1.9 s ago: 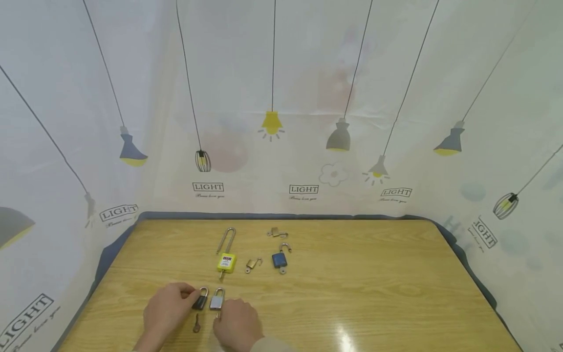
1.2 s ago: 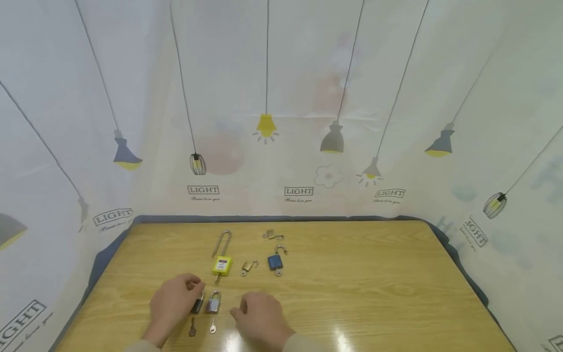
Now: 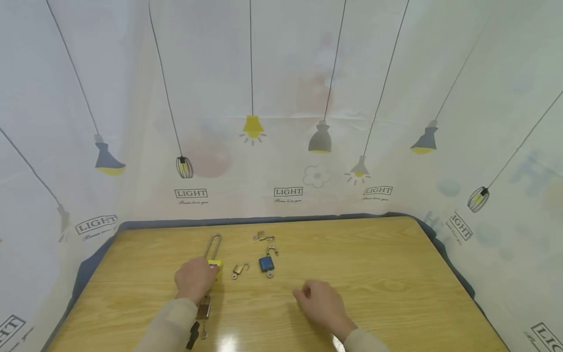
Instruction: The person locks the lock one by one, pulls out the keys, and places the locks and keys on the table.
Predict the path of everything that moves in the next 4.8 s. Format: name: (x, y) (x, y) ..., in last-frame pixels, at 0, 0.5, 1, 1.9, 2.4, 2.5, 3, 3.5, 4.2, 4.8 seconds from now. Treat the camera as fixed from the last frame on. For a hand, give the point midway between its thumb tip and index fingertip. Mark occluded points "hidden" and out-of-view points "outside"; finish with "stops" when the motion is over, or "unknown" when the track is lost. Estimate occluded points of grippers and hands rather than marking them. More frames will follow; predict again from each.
yellow long-shackle padlock: (216, 264) (215, 263) (215, 266) (211, 263) (221, 266) (225, 267) (250, 282) (269, 300) (272, 306) (274, 307)
long metal key for the yellow padlock: hidden hidden (211, 284) (210, 281) (219, 285) (222, 287) (246, 303) (260, 321) (260, 327) (265, 327)
left hand: (218, 270) (218, 269) (219, 270) (213, 259) (222, 261) (226, 262) (252, 276) (271, 293) (273, 297) (274, 299)
right hand: (297, 291) (298, 292) (299, 292) (297, 294) (297, 293) (297, 293) (294, 277) (295, 253) (292, 252) (289, 252)

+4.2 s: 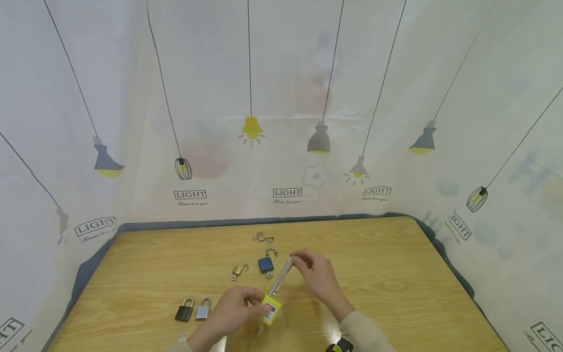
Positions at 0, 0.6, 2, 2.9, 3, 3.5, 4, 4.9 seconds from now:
yellow long-shackle padlock: (271, 307) (273, 308) (277, 308) (266, 293) stops
long metal key for the yellow padlock: (259, 329) (264, 328) (272, 330) (266, 315) stops
left hand: (273, 298) (274, 300) (278, 301) (267, 285) stops
right hand: (291, 253) (289, 253) (283, 257) (274, 305) (271, 309) stops

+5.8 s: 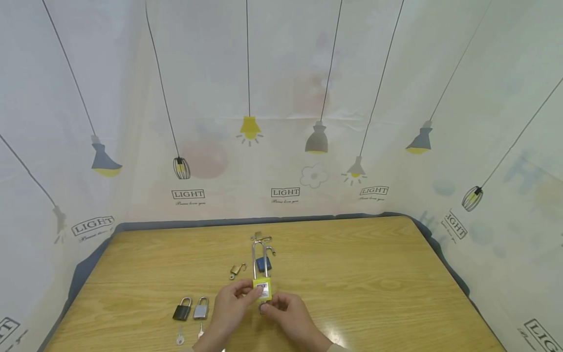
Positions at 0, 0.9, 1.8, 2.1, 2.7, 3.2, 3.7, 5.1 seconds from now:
yellow long-shackle padlock: (263, 287) (260, 285) (252, 275) (248, 274) (232, 292) (235, 316) stops
long metal key for the yellow padlock: (263, 308) (260, 306) (259, 313) (258, 318) (264, 315) (264, 316) (264, 317) (245, 345)
left hand: (263, 279) (261, 278) (252, 269) (247, 267) (233, 285) (237, 309) (237, 311) (225, 299)
right hand: (265, 301) (262, 299) (262, 311) (260, 315) (266, 311) (266, 313) (267, 314) (251, 342)

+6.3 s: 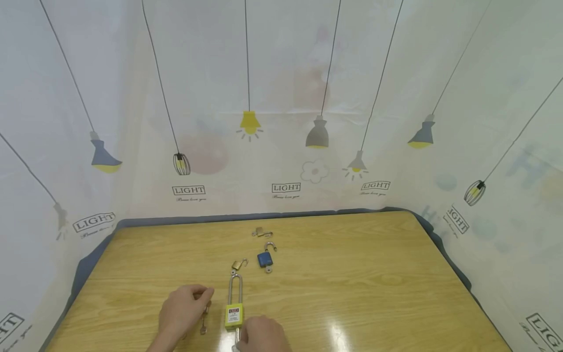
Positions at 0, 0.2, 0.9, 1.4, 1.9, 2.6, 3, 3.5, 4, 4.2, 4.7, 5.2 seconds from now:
small brass padlock: (238, 265) (238, 265) (238, 265) (238, 265) (240, 264) (239, 265) (240, 261) (245, 255) (265, 273) (269, 279) (276, 284) (278, 286)
small silver key for the brass padlock: (233, 273) (233, 273) (233, 273) (233, 273) hidden hidden hidden (244, 264) (265, 282) (269, 290) (274, 296) (276, 297)
left hand: (215, 288) (216, 287) (219, 273) (230, 261) (239, 261) (238, 261) (240, 258) (247, 251) (266, 267) (272, 274) (277, 281) (279, 282)
right hand: (243, 340) (245, 341) (247, 336) (274, 313) (291, 291) (294, 295) (294, 295) (292, 297) (291, 278) (289, 270) (283, 265) (280, 268)

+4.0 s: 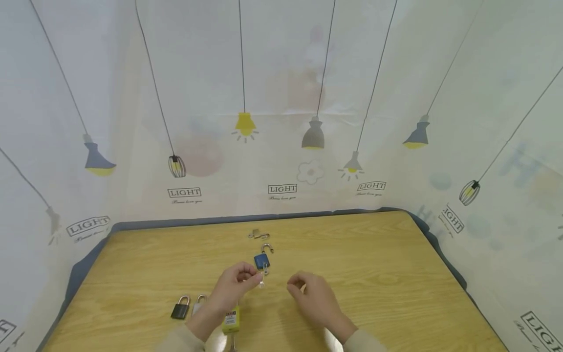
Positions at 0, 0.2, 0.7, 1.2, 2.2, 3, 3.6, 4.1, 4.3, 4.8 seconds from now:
small brass padlock: (261, 276) (266, 281) (273, 286) (275, 289) (276, 289) (276, 289) (277, 292) stops
small silver key for the brass padlock: (261, 285) (266, 292) (271, 298) (273, 299) (275, 300) stops
left hand: (263, 269) (268, 276) (274, 283) (275, 284) (279, 285) stops
right hand: (288, 280) (285, 272) (280, 267) (276, 270) (275, 273) stops

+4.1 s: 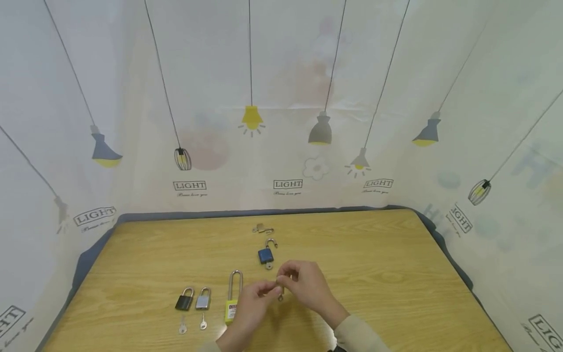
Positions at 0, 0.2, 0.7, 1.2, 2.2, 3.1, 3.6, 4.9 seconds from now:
small brass padlock: (281, 288) (280, 289) (282, 288) (277, 281) (273, 282) (273, 282) (274, 283) (264, 275)
left hand: (283, 280) (283, 281) (284, 280) (280, 273) (278, 274) (278, 275) (278, 275) (269, 268)
right hand: (278, 272) (278, 273) (279, 273) (286, 281) (276, 286) (276, 287) (276, 288) (275, 299)

